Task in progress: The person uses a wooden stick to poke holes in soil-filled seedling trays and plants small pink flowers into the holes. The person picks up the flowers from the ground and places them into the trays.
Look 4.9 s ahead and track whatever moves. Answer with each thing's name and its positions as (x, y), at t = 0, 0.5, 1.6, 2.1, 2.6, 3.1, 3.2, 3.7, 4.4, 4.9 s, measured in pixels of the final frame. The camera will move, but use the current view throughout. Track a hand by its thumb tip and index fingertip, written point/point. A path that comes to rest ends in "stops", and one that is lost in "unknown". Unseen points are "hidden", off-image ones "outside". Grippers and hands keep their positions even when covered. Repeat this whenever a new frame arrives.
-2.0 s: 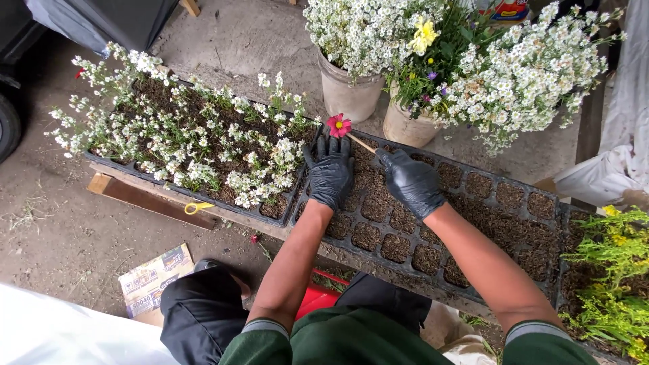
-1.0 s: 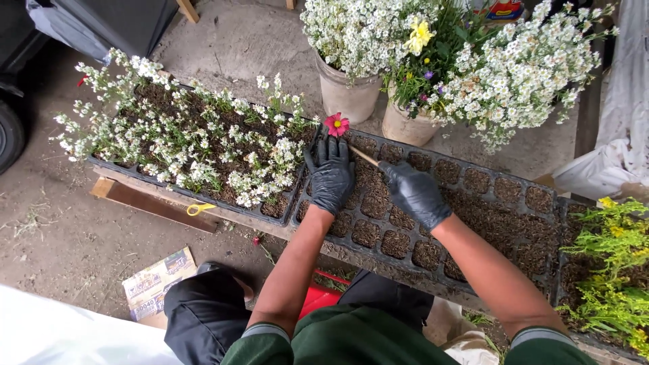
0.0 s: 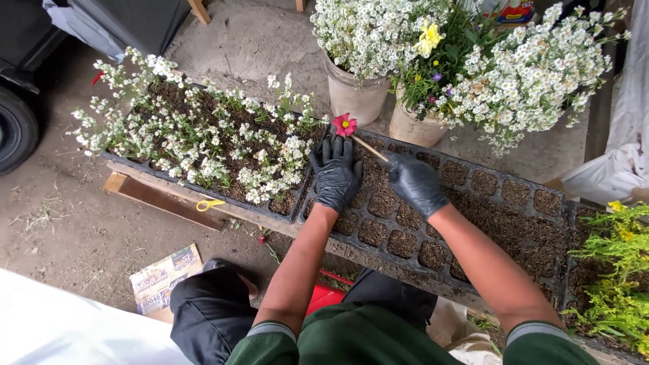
wooden stick: (374, 152) (393, 206) (397, 174) (397, 170) (440, 209) (449, 168) (450, 161) (405, 137) (382, 137) (378, 135)
left hand: (360, 164)/(348, 139) (363, 244)/(365, 224) (349, 238)/(353, 222) (340, 249)/(344, 235) (262, 260)/(268, 246) (369, 187)/(367, 161) (380, 178)/(376, 151) (379, 196)/(374, 170) (382, 176)/(373, 158) (380, 176)/(372, 160)
right hand: (395, 168)/(384, 156) (411, 239)/(410, 221) (429, 193)/(417, 184) (418, 188)/(415, 179) (457, 238)/(456, 229) (437, 198)/(443, 162) (438, 191)/(447, 155) (404, 127)/(404, 129) (380, 136)/(381, 135) (375, 121)/(382, 131)

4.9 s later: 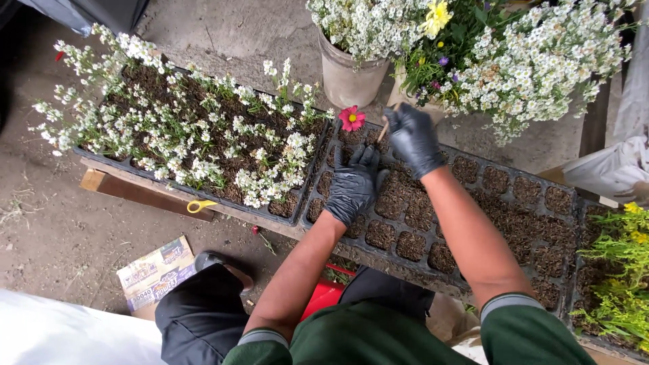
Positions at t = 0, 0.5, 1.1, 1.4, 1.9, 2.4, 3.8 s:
wooden stick: (385, 128) (390, 131) (457, 185) (483, 213) (479, 215) (485, 221) (485, 221)
left hand: (389, 173)/(378, 155) (391, 172)/(380, 152) (381, 203)/(376, 174) (316, 250)/(316, 236) (230, 253)/(228, 247) (218, 245)/(218, 244) (166, 218)/(157, 217)
right hand: (383, 113)/(390, 124) (385, 129)/(391, 140) (461, 195)/(460, 185) (459, 237)/(468, 227) (442, 254)/(458, 235) (293, 299)/(292, 292) (263, 224)/(269, 221)

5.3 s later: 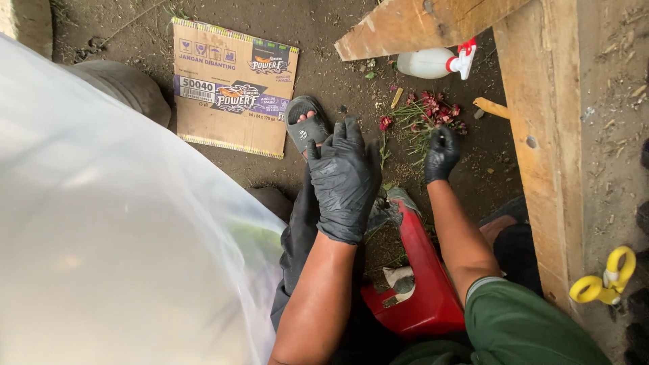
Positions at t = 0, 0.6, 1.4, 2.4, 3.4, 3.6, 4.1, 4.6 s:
pink flower with stem: hidden (455, 210) outside outside outside outside outside outside
left hand: (374, 138)/(353, 118) (376, 142)/(354, 139) outside outside outside outside outside outside
right hand: (435, 131)/(437, 125) (447, 204)/(449, 202) outside outside outside outside outside outside

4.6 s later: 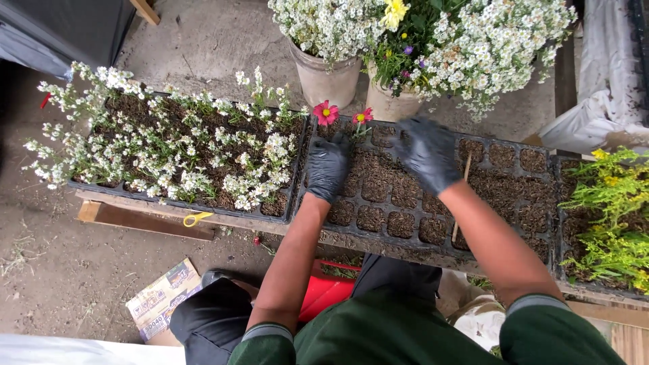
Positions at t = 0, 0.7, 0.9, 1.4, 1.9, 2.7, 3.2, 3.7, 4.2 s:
wooden stick: (463, 182) (459, 198) (458, 191) (407, 165) (383, 140) (387, 150) (379, 143) (378, 150) (395, 138)
left hand: (349, 151)/(345, 145) (351, 176)/(354, 161) (350, 179)/(354, 165) (348, 169)/(348, 158) (349, 172)/(348, 164) (353, 179)/(351, 173) (359, 169)/(351, 159) (347, 170)/(341, 158) (355, 159)/(349, 144)
right hand: (393, 135)/(397, 125) (451, 194)/(467, 200) (456, 205)/(464, 210) (437, 164)/(431, 163) (405, 132)/(399, 128) (403, 146)/(398, 139) (403, 138)/(400, 133) (400, 148)/(398, 145) (418, 137)/(417, 136)

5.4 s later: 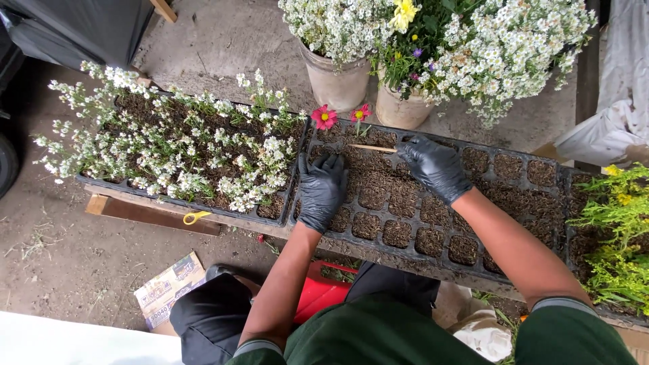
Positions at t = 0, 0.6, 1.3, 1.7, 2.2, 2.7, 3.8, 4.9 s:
wooden stick: (382, 149) (389, 149) (395, 149) (385, 149) (397, 156) (383, 177) (396, 151) (395, 149)
left hand: (346, 172)/(343, 159) (365, 159)/(351, 140) (364, 159)/(348, 137) (367, 157)/(350, 135) (365, 167)/(358, 144) (341, 173)/(337, 157) (354, 162)/(350, 142) (365, 155)/(350, 131)
right hand: (405, 153)/(402, 149) (411, 165)/(401, 152) (421, 169)/(407, 156) (407, 162)/(393, 151) (425, 171)/(413, 162) (421, 181)/(402, 172) (423, 163)/(412, 153) (421, 164)/(408, 151)

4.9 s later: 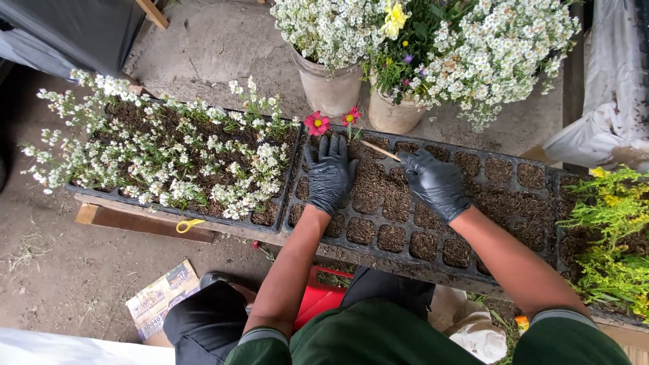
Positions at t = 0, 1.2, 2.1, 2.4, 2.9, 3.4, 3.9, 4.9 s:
left hand: (358, 160)/(343, 137) (371, 166)/(356, 144) (368, 171)/(357, 143) (371, 169)/(358, 143) (365, 172)/(349, 149) (363, 164)/(345, 141) (367, 169)/(344, 144) (372, 170)/(356, 146)
right hand: (413, 168)/(401, 156) (408, 169)/(395, 156) (402, 157)/(391, 149) (407, 157)/(396, 151) (399, 157)/(389, 151) (401, 152)/(395, 147) (398, 156)/(393, 151) (413, 168)/(407, 162)

